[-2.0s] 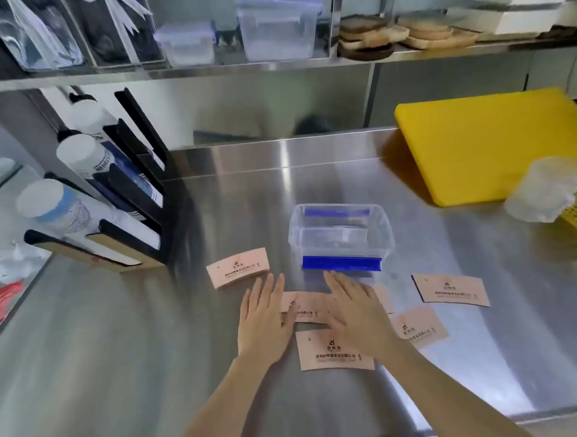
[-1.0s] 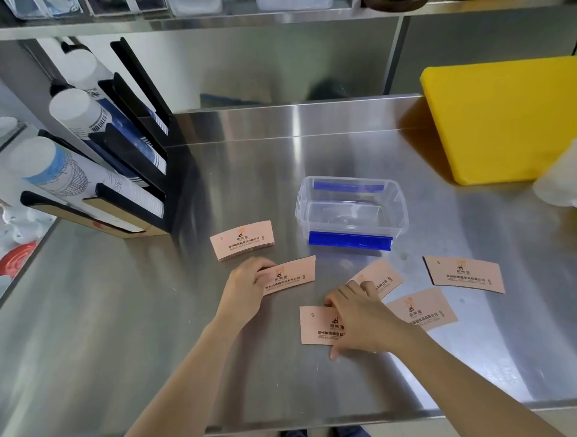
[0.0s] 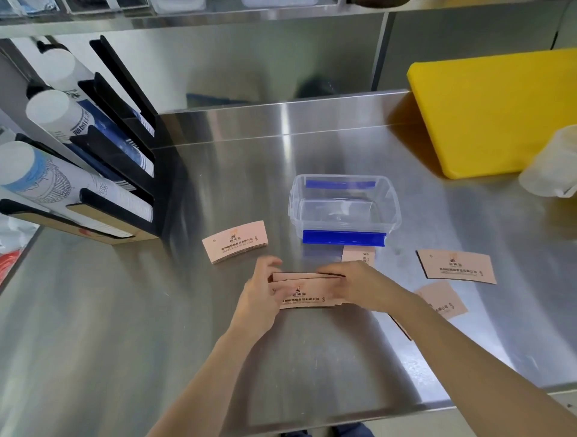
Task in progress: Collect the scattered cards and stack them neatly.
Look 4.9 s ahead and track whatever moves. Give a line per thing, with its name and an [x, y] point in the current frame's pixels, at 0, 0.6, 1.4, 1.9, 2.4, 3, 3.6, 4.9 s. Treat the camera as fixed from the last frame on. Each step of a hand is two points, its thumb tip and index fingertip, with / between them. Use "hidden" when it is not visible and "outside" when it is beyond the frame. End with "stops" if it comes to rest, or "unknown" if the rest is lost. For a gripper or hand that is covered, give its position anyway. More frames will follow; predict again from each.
pink printed card: [305, 294] [308, 295] [291, 302] [298, 301] [330, 292] [359, 294] [351, 288] [412, 304]
pink printed card: [359, 256] [359, 256] [317, 268] [327, 272] [319, 272] hidden hidden hidden
pink printed card: [437, 303] [437, 303] [437, 303] [437, 303] [437, 303] [425, 311] [445, 260] hidden
left hand: [292, 286]/[286, 268] [282, 291]/[286, 288] [265, 295]/[269, 291] [275, 294]/[275, 291] [306, 285]/[311, 266] [334, 284]/[338, 276] [329, 279]/[333, 273] [386, 290]/[385, 279]
right hand: [327, 289]/[312, 277] [333, 271]/[331, 268] [338, 273]/[318, 249] [318, 278]/[319, 255] [325, 270]/[315, 268] [429, 327]/[417, 285] [456, 259]/[447, 256] [420, 261]/[421, 254]

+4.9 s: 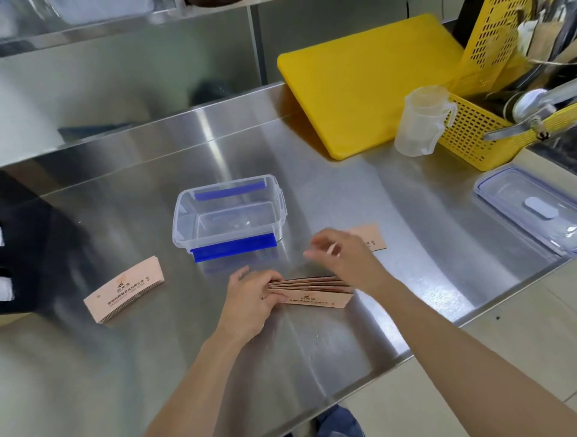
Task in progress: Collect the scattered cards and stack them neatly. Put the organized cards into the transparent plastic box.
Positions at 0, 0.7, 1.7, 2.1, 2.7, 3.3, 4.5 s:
pink printed card: [311, 298] [306, 279] [282, 278] [266, 284] [126, 302] [125, 284] [123, 293]
pink printed card: [365, 238] [316, 251] hidden hidden hidden hidden hidden
pink printed card: [124, 289] [124, 289] [124, 289] [124, 289] [124, 289] [133, 299] hidden
left hand: [286, 292]/[283, 282] [285, 280]/[280, 269] [239, 259]/[257, 267] [223, 266]/[241, 269] [108, 308]/[98, 306] [101, 288]/[100, 290] [79, 285]/[87, 277]
right hand: [305, 256]/[306, 248] [329, 240]/[335, 235] [295, 248]/[292, 249] [270, 269]/[277, 261] [141, 283]/[147, 255] [122, 272]/[159, 264] [134, 254]/[127, 260]

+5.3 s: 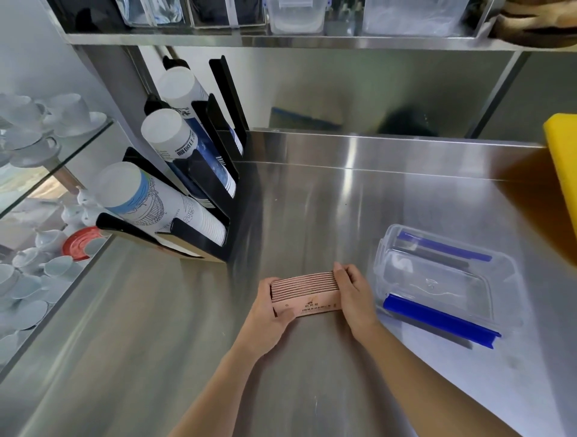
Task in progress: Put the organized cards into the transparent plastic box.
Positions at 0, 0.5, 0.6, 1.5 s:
pink printed card: [307, 301] [310, 282] [325, 264] [443, 268]
left hand: [297, 306]/[283, 280] [294, 292]/[279, 264] [307, 273]/[292, 241] [416, 253]/[409, 235]
right hand: [336, 262]/[328, 272] [338, 279]/[340, 256] [356, 263]/[358, 240] [472, 271]/[478, 268]

